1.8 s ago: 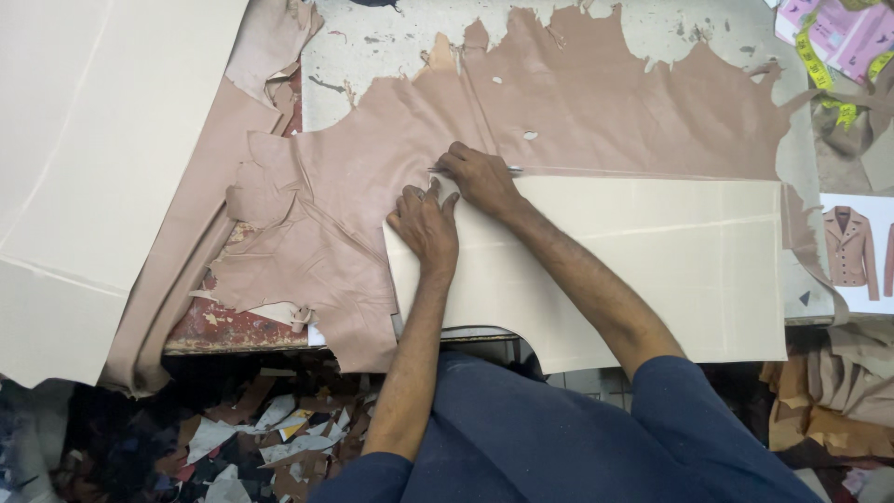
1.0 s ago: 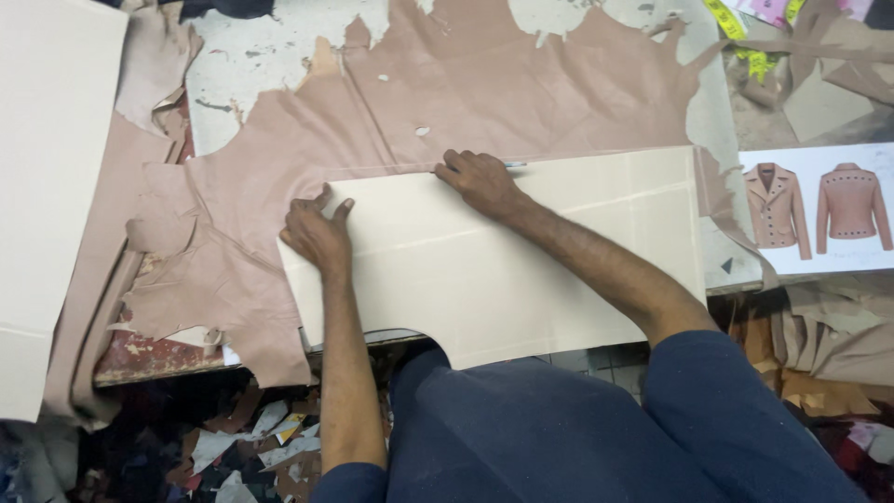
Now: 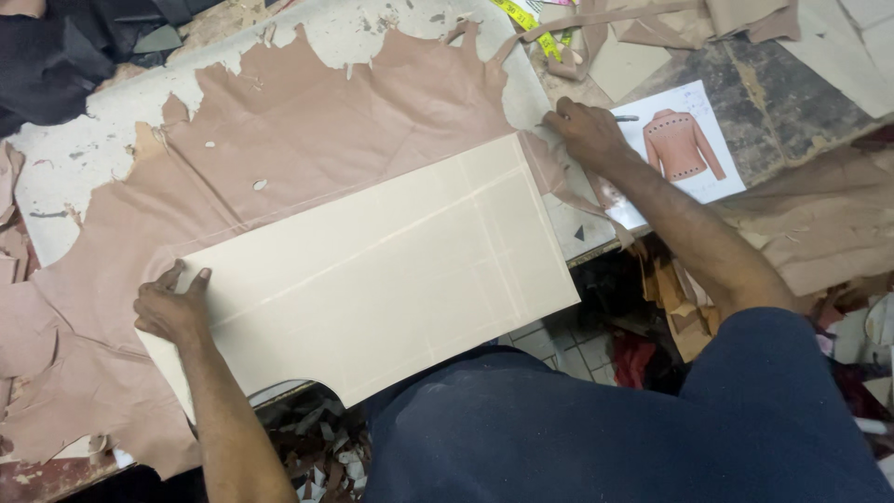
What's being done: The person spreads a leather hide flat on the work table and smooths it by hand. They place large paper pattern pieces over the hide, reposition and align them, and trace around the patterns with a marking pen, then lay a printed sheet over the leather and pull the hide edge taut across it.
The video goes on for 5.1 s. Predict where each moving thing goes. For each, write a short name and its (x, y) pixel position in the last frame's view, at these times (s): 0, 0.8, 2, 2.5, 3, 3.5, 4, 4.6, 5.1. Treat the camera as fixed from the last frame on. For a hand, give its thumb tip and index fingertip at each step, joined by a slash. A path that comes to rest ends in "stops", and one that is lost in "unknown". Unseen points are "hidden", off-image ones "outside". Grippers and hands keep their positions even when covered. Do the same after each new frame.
large card pattern, cream on one side and purple printed on the other: (370, 279) (361, 284) (358, 287) (522, 63) (567, 70) (575, 14) stops
long tan leather panel: hidden hidden hidden (348, 238) (348, 238) (338, 250) (338, 290) (356, 280) (319, 278)
teal utility knife: (594, 122) (524, 151) (570, 265) (614, 218) (657, 171) (483, 239) (465, 277) (518, 251) (570, 183)
left hand: (212, 270)/(176, 259) (519, 137)/(511, 117) (247, 335)/(214, 330) (268, 357)/(253, 350) (213, 386)/(189, 381) (223, 368)/(215, 364) (227, 418)/(219, 397) (226, 401)/(238, 398) (153, 347)/(153, 332)
right hand: (561, 130)/(547, 120) (524, 139)/(526, 129) (552, 267)/(571, 271) (654, 187)/(672, 179) (628, 192)/(651, 195) (489, 235)/(507, 227) (470, 268)/(486, 258) (527, 249)/(533, 232) (509, 187)/(541, 170)

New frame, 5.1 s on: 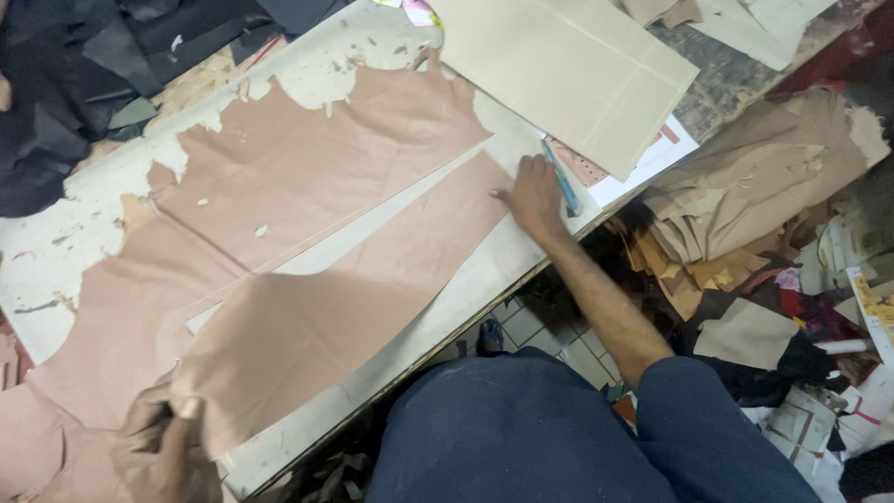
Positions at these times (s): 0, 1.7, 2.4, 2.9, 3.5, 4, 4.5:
pinkish-tan leather hide: (251, 217) (251, 217) (251, 217) (270, 208) (261, 208) (297, 242) (313, 264)
long tan leather panel: (342, 307) outside outside stops
left hand: (194, 408)/(190, 393) (470, 146)/(466, 120) (407, 220)/(399, 205) (98, 392)/(45, 442) (55, 425)/(34, 446) (60, 471)/(60, 475) (85, 495)/outside
right hand: (500, 188)/(525, 166) outside (653, 77)/(663, 48) (477, 134)/(493, 122) (466, 123)/(463, 99) (520, 179)/(513, 164) (534, 191)/(531, 162)

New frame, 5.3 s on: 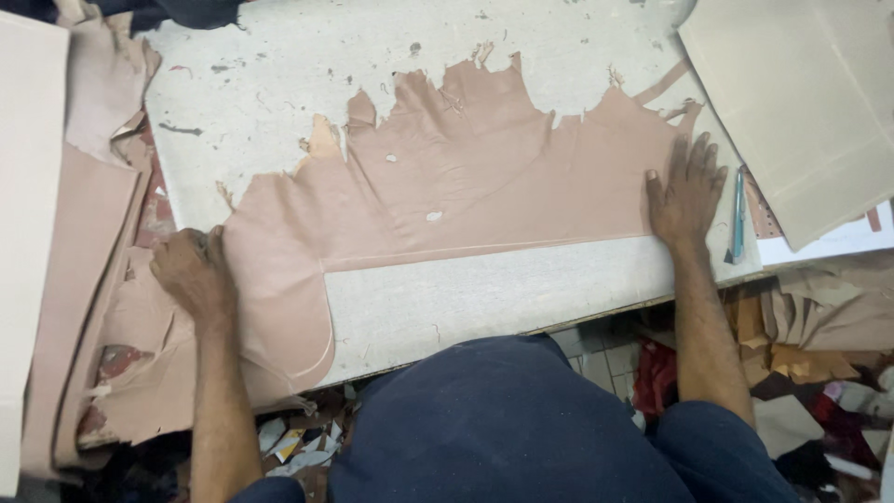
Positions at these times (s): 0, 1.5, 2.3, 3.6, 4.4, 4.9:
left hand: (220, 233)/(205, 247) (210, 264)/(189, 282) (296, 235)/(279, 199) (402, 239)/(328, 198) (262, 260)/(216, 232) (271, 247)/(211, 241)
right hand: (649, 171)/(685, 137) (349, 221)/(376, 161) (510, 196)/(525, 148) (654, 184)/(683, 150) stops

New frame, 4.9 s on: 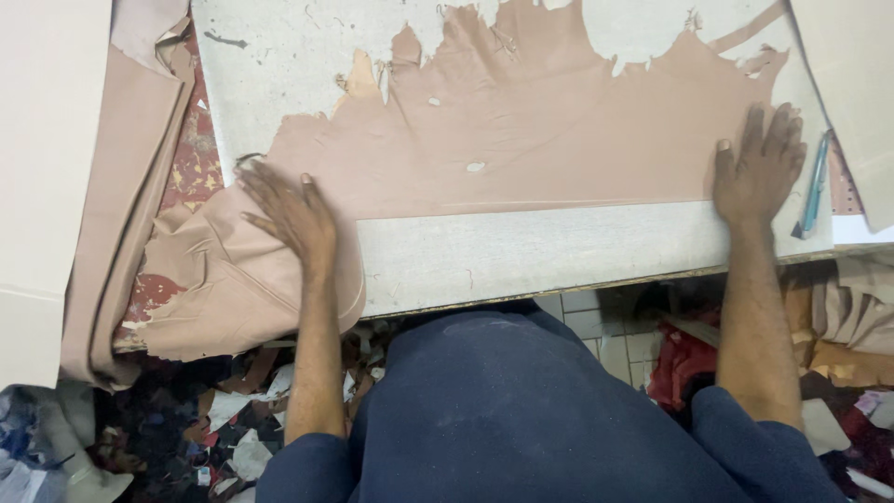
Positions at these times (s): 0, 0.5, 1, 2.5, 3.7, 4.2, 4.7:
large card pattern, cream on one side and purple printed on the other: (852, 91) (852, 91) (852, 91) (852, 91) outside outside (584, 9)
left hand: (309, 176)/(250, 163) (578, 148)/(533, 100) (690, 152)/(691, 100) (788, 220)/(794, 155) (708, 241)/(716, 221) (605, 219)/(600, 204) (419, 199)/(407, 186)
right hand: (718, 141)/(758, 101) (724, 172)/(753, 127) (764, 185)/(783, 186) (841, 178)/(866, 148) outside (825, 108)/(816, 107) (800, 106)/(803, 69)

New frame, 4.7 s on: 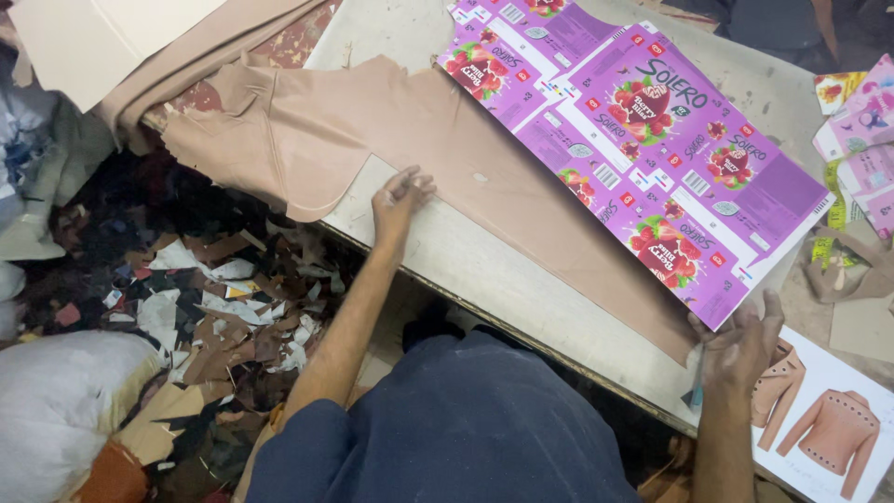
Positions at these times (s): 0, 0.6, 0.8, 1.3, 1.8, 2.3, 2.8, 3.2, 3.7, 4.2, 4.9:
large card pattern, cream on one side and purple printed on the other: (636, 147) (577, 175) (573, 187) (575, 183) (534, 175) (520, 169) (523, 171) (526, 168) (528, 170) (554, 181) (537, 157)
left hand: (418, 180)/(419, 169) (408, 127)/(405, 119) (386, 138)/(381, 132) (389, 142)/(381, 134) (381, 159)/(371, 145) (365, 156)/(361, 145) (369, 155)/(365, 142) (372, 153)/(367, 141) (371, 151)/(366, 140) (383, 140)/(379, 129) (379, 137)/(373, 125)
right hand: (737, 312)/(761, 291) (672, 336)/(713, 319) (678, 346)/(703, 352) (679, 352)/(701, 359) (687, 374)/(708, 369) (656, 374)/(678, 370) (657, 373)/(676, 369) (662, 372)/(674, 365) (660, 371)/(674, 365) (659, 367)/(668, 356) (699, 379)/(715, 374)

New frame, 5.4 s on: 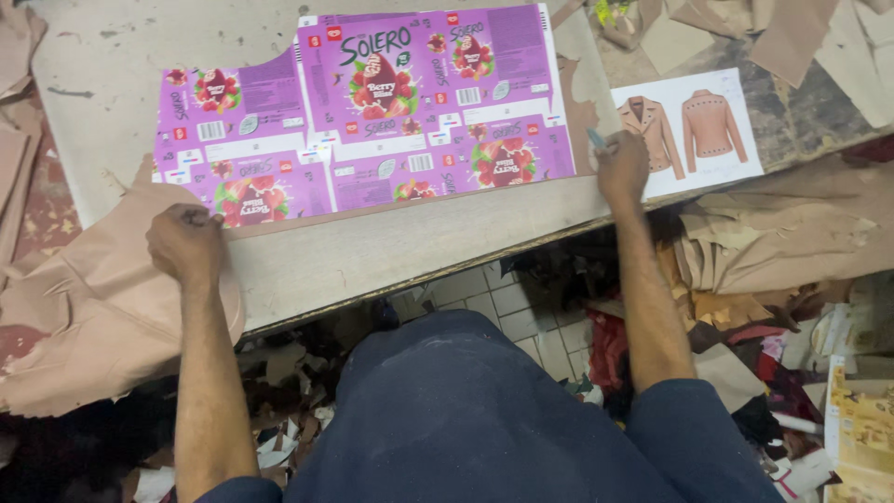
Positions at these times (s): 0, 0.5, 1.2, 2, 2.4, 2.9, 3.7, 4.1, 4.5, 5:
large card pattern, cream on one side and purple printed on the other: (366, 123) (381, 117) (343, 131) (349, 141) (364, 148) (370, 144) (360, 151) (362, 142) (365, 138) (366, 133)
teal utility knife: (598, 142) (465, 194) (216, 240) (201, 248) (236, 243) (351, 228) (645, 166) (696, 148) (536, 198) (601, 179)
left hand: (219, 219)/(201, 209) (228, 202)/(246, 161) (177, 252)/(212, 196) (164, 253)/(209, 197) (158, 253)/(206, 198) (149, 251)/(196, 196) (132, 251)/(180, 201) (138, 249)/(188, 197) (143, 242)/(191, 193) (143, 242)/(192, 190)
right hand: (595, 145)/(608, 137) (468, 194)/(466, 184) (232, 238)/(216, 235) (214, 251)/(201, 244) (246, 250)/(233, 240) (359, 233)/(342, 223) (621, 184)/(609, 181) (663, 183)/(655, 183) (527, 214)/(524, 198) (586, 188)/(602, 180)

